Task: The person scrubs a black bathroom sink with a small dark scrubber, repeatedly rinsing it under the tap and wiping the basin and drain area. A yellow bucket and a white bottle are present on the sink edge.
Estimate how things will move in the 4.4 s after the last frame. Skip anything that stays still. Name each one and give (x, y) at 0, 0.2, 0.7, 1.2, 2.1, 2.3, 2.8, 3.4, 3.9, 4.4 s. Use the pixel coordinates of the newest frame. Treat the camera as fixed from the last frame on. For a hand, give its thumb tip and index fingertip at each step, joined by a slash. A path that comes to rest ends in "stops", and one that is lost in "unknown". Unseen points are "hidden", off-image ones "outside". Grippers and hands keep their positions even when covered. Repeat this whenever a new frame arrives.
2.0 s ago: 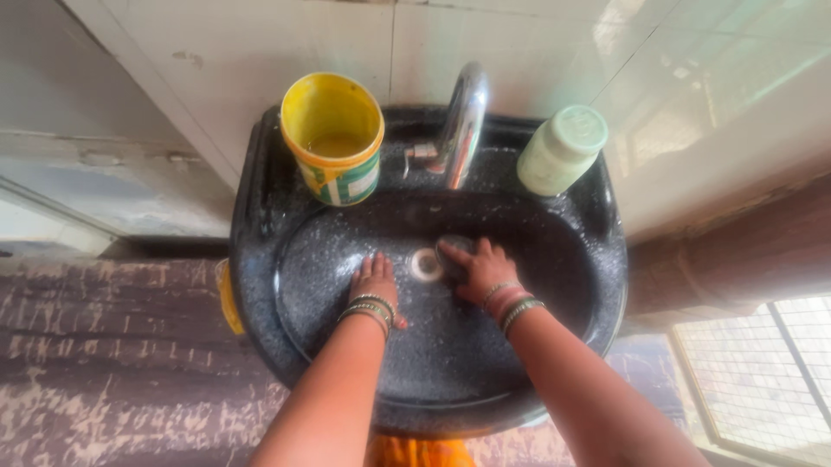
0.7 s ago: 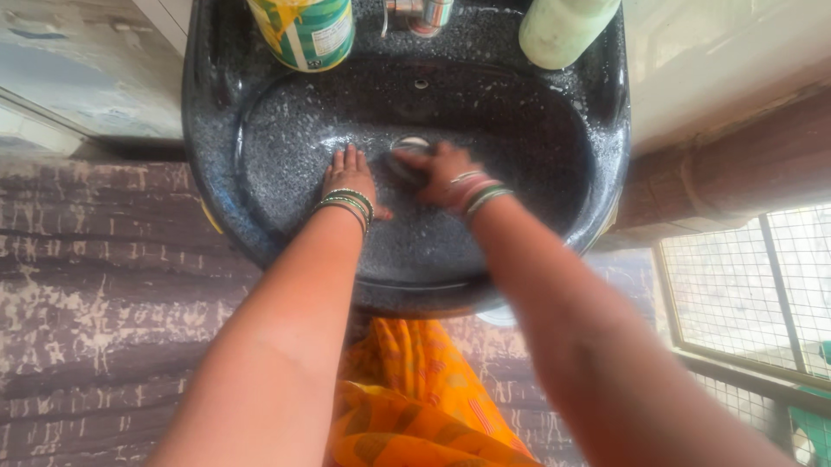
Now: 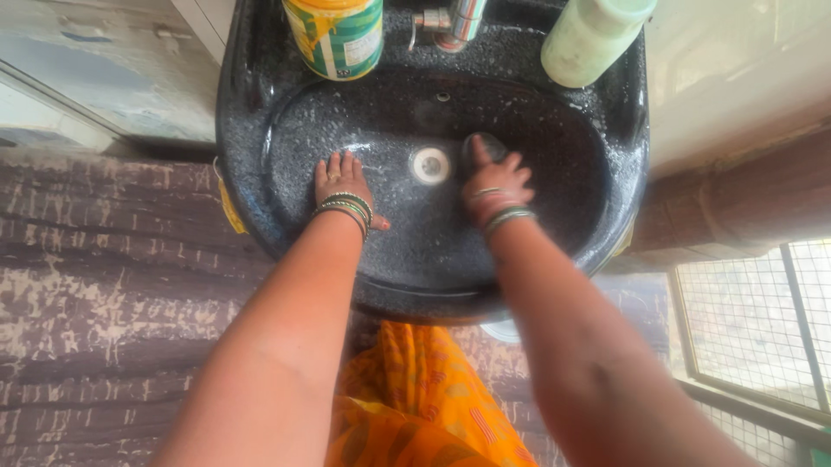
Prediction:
small dark scrubber: (482, 153) (387, 165) (409, 150) (440, 152) (382, 155) (460, 156) (393, 165) (392, 156) (414, 171) (428, 153)
left hand: (385, 227)/(352, 157) (382, 229)/(351, 156) (378, 229)/(348, 155) (377, 227)/(348, 156) (359, 219)/(338, 143) (328, 194)/(320, 122) (307, 169)/(296, 98) (301, 159)/(283, 90) stops
right hand: (470, 185)/(477, 128) (390, 199)/(389, 146) (403, 187)/(405, 131) (431, 179)/(438, 134) (382, 188)/(384, 132) (426, 174)/(454, 134) (366, 185)/(396, 135) (367, 187)/(393, 137) (393, 204)/(410, 149) (407, 176)/(431, 131)

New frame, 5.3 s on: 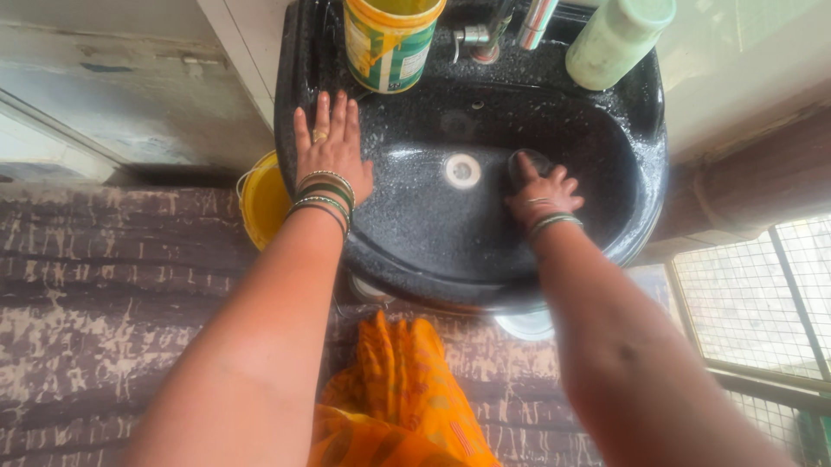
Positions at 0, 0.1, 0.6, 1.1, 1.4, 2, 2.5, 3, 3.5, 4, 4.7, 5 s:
small dark scrubber: (527, 170) (493, 181) (520, 187) (420, 217) (468, 203) (506, 195) (500, 195) (419, 199) (388, 190) (451, 203) (407, 208) (489, 201)
left hand: (366, 163)/(348, 101) (365, 163)/(347, 99) (364, 162)/(346, 100) (366, 165)/(351, 103) (367, 167)/(351, 103) (369, 165)/(352, 107) (369, 164)/(353, 108) (368, 164)/(354, 107) (369, 164)/(355, 109) (368, 167)/(354, 112) (369, 170)/(355, 116) (368, 172)/(356, 118)
right hand: (501, 199)/(519, 150) (469, 202)/(497, 159) (494, 215)/(505, 172) (424, 242)/(409, 197) (455, 225)/(463, 181) (488, 216)/(499, 171) (486, 221)/(499, 175) (409, 223)/(419, 178) (375, 219)/(386, 173) (438, 219)/(454, 184) (401, 228)/(409, 191) (475, 221)/(487, 184)

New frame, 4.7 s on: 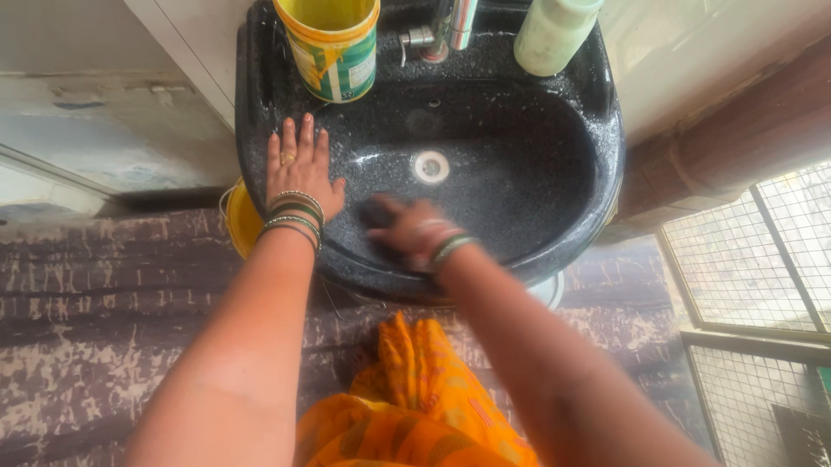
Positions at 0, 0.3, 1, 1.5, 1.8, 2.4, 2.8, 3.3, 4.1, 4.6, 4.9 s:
small dark scrubber: (380, 213) (461, 196) (507, 167) (431, 205) (477, 193) (515, 175) (500, 207) (433, 238) (520, 205) (495, 245) (518, 198)
left hand: (340, 179)/(319, 129) (340, 182)/(321, 131) (341, 183)/(322, 135) (340, 182)/(323, 136) (346, 189)/(330, 142) (363, 196)/(331, 154) (356, 198)/(315, 157) (369, 206)/(321, 171) (392, 212)/(339, 191) (412, 238)/(355, 241) (415, 246)/(358, 256)
right hand: (376, 233)/(381, 195) (448, 218)/(458, 180) (482, 193)/(493, 157) (423, 224)/(430, 184) (463, 209)/(477, 173) (525, 190)/(506, 155) (515, 231)/(493, 197) (439, 253)/(427, 234) (510, 221)/(509, 194) (509, 259)/(481, 239) (516, 223)/(502, 184)

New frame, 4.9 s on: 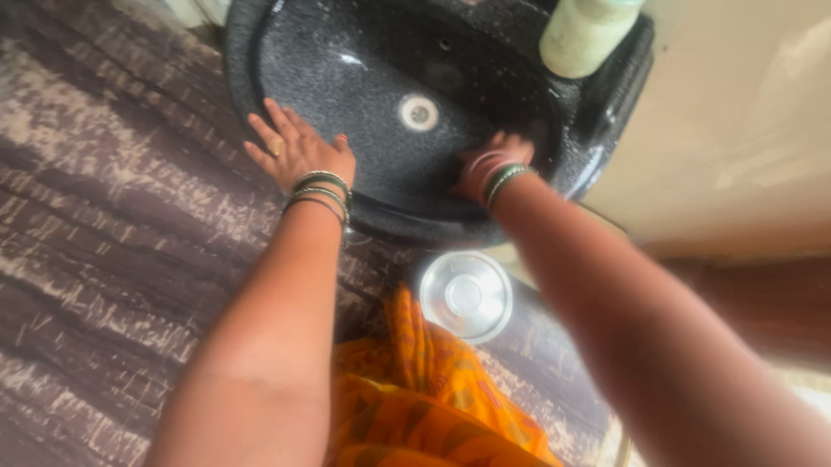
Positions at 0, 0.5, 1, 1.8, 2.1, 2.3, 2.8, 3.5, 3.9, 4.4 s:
small dark scrubber: (470, 166) (502, 128) (450, 183) (421, 184) (464, 174) (482, 156) (512, 119) (494, 149) (422, 191) (381, 182)
right hand: (449, 184)/(467, 148) (495, 171)/(494, 135) (446, 208)/(449, 170) (413, 204)/(427, 182) (457, 192)/(463, 148) (487, 176)/(485, 148) (524, 159)/(504, 136) (488, 168)/(488, 146) (434, 216)/(415, 190) (382, 192)/(382, 174)

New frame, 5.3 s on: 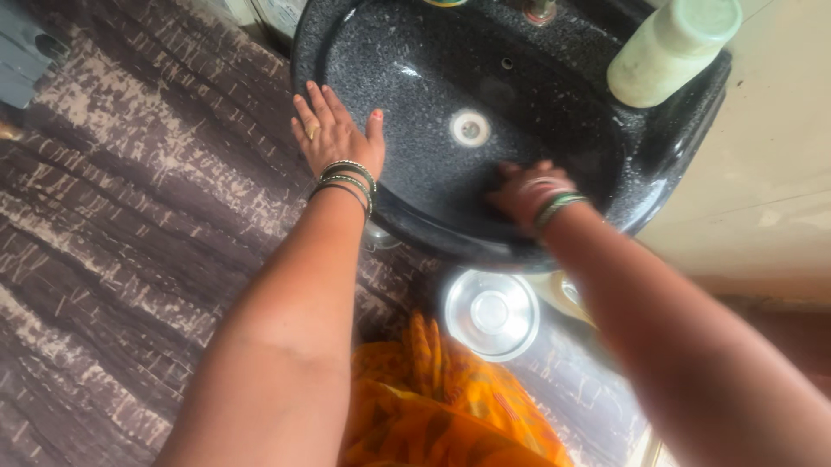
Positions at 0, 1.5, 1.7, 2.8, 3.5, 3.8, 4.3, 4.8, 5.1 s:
small dark scrubber: (504, 182) (392, 132) (453, 164) (389, 111) (381, 109) (465, 167) (392, 118) (384, 112) (451, 158)
left hand: (377, 114)/(321, 90) (377, 95)/(336, 54) (376, 92)/(335, 53) (375, 77)/(334, 45) (369, 69)/(334, 35) (368, 67)/(331, 24) (364, 62)/(330, 20) (367, 65)/(335, 20) (366, 62)/(336, 14)
right hand: (532, 226)/(492, 200) (371, 172)/(374, 111) (434, 183)/(465, 145) (372, 174)/(371, 103) (352, 151)/(368, 108) (458, 230)/(440, 195) (366, 137)/(409, 102) (355, 144)/(385, 103) (428, 179)/(460, 141)

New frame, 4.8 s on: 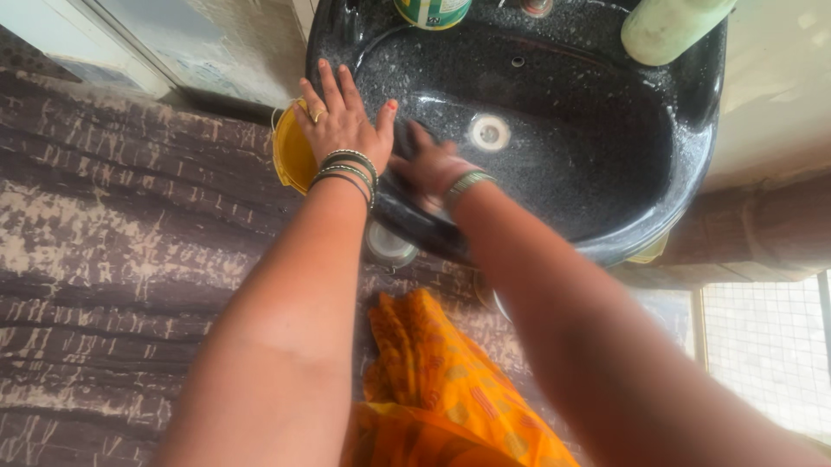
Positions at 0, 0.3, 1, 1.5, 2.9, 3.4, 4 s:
small dark scrubber: (410, 141) (489, 163) (463, 156) (403, 128) (421, 150) (405, 124) (415, 150)
left hand: (391, 105)/(338, 68) (387, 102)/(336, 61) (381, 102)/(333, 60) (392, 96)/(348, 45) (401, 96)/(385, 44) (405, 96)/(386, 42) (408, 87)/(385, 22)
right hand: (396, 184)/(403, 132) (475, 192)/(489, 143) (444, 186)/(461, 130) (406, 202)/(371, 140) (403, 166)/(437, 136) (384, 132)/(412, 117) (390, 162)/(422, 139)

